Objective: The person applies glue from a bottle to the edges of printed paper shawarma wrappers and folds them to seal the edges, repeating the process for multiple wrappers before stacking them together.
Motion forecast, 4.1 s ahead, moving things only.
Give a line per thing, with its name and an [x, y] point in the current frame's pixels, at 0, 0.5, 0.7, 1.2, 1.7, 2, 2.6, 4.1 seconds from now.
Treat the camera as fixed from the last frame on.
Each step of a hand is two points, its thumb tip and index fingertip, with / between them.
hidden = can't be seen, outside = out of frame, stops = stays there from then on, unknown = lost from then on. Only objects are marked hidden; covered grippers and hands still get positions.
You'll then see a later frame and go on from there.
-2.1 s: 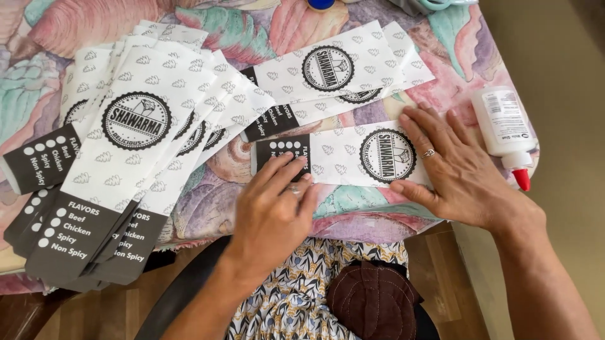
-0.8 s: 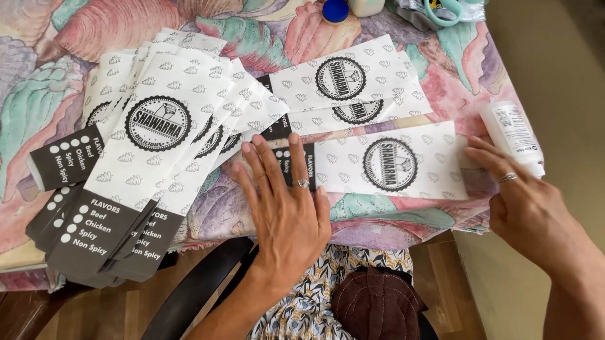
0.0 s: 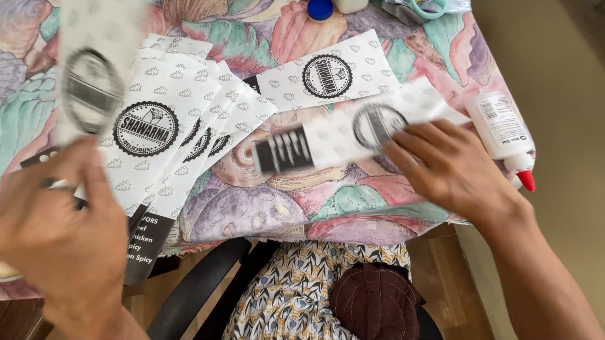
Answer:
white glue bottle with red tip: [502, 133] [501, 133] [562, 132] outside outside outside [571, 146] [509, 98]
printed paper shawarma wrapper: [90, 109] [140, 144] stops
printed paper shawarma wrapper: [352, 134] [388, 159] [386, 158] [385, 160] [387, 159] [390, 157] [391, 157] [385, 140]
left hand: [76, 146]/[94, 143] [363, 201]/[354, 186] [357, 189]/[346, 193] [360, 173]/[353, 174] [365, 174]/[351, 178] [355, 155]/[353, 165] [361, 155]/[351, 173] [353, 159]/[364, 146]
right hand: [401, 155]/[381, 146] [498, 139]/[522, 119] [546, 141]/[559, 116] outside outside outside [567, 144]/[581, 155] [433, 159]/[452, 144]

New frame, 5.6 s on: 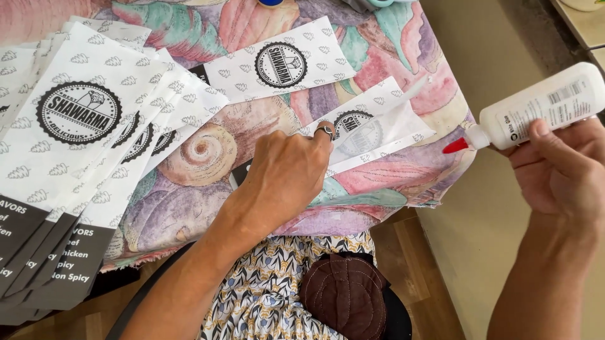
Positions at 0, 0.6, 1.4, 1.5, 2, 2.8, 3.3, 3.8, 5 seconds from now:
white glue bottle with red tip: [534, 110] [510, 127] [443, 146] [403, 158] [343, 177] [450, 118] stops
printed paper shawarma wrapper: [336, 144] [338, 145] [334, 147] [335, 142] [336, 143] [331, 146] [331, 140] [313, 154] [318, 154]
left hand: [315, 149]/[317, 158] [312, 149]/[316, 160] [320, 132]/[311, 150] [326, 133]/[314, 142] [334, 147]/[323, 145] [335, 189]/[352, 154] [352, 204]/[344, 150] [326, 215]/[326, 167] [351, 180]/[329, 130]
right hand: [533, 125]/[520, 112] [501, 132]/[540, 142] [443, 154]/[480, 147] [403, 164]/[437, 148] [355, 178]/[363, 183] [415, 148]/[391, 146] [424, 160]/[385, 134] [363, 209]/[358, 154] [360, 158]/[364, 105]

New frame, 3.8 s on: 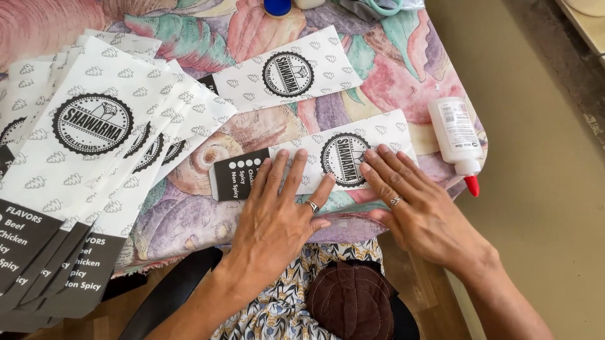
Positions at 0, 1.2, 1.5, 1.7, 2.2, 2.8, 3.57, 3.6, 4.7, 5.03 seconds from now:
white glue bottle with red tip: [457, 139] [457, 139] [457, 139] [457, 139] [457, 139] [457, 139] [495, 131] [514, 126] [531, 144] [530, 144]
printed paper shawarma wrapper: [317, 162] [323, 162] [318, 164] [319, 168] [314, 180] [69, 183] [62, 188] stops
printed paper shawarma wrapper: [267, 80] [267, 80] [267, 80] [267, 80] [267, 80] [272, 94] [323, 150] [321, 150] [318, 144] [321, 148]
left hand: [330, 222]/[330, 175] [355, 187]/[333, 139] [291, 213]/[206, 157] [344, 228]/[287, 158] [318, 224]/[319, 191] [5, 185]/outside [301, 184]/[298, 171] [300, 185]/[300, 168] [294, 165]/[293, 163] [303, 178]/[297, 172]
right hand: [367, 217]/[362, 162] [364, 166]/[367, 113] [358, 173]/[379, 108] [353, 183]/[378, 111] [435, 159]/[402, 115] [331, 115]/[315, 105] [492, 135]/[501, 129] [507, 131]/[520, 126] [549, 144]/[577, 125] [555, 146]/[583, 130]

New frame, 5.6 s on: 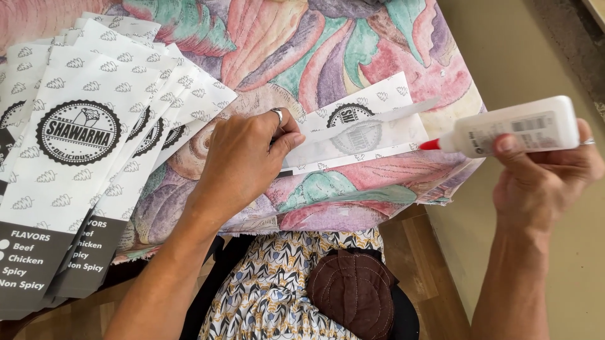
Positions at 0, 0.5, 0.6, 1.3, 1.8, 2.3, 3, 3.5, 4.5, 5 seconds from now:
white glue bottle with red tip: [509, 131] [475, 136] [456, 140] [281, 169] [455, 112] [459, 108] stops
left hand: [301, 137]/[290, 140] [300, 135]/[292, 142] [300, 133]/[293, 137] [296, 132]/[292, 141] [299, 183]/[289, 177] [281, 180]/[268, 191] [294, 194]/[281, 178] [321, 159]/[338, 119] [279, 174]/[227, 135] [323, 211]/[276, 137]
right hand: [499, 141]/[539, 136] [470, 144]/[507, 150] [455, 153]/[486, 144] [301, 177]/[314, 155] [464, 94]/[475, 86] [407, 157]/[403, 150] [366, 136]/[365, 117] [359, 162]/[350, 92] [364, 153]/[401, 70] [396, 199]/[449, 126]

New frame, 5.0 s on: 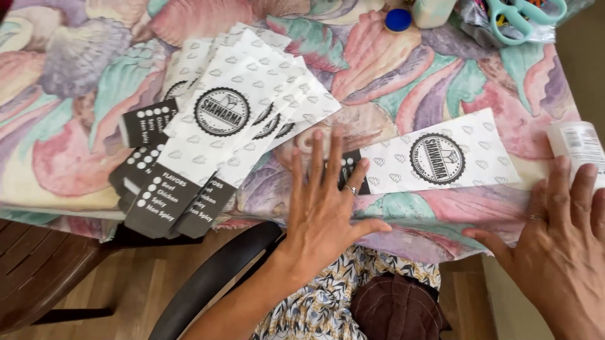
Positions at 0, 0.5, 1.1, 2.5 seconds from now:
printed paper shawarma wrapper: [406, 163] [308, 158] [218, 140] [252, 111]
stack of printed shawarma wrappers: [214, 134] [214, 134] [214, 132] [235, 101]
left hand: [394, 226]/[370, 148] [257, 180]/[265, 163] [191, 88]/[153, 132] [236, 93]/[212, 68]
right hand: [470, 237]/[548, 178] [474, 218]/[519, 183] [250, 199]/[269, 158] [274, 156]/[289, 104]

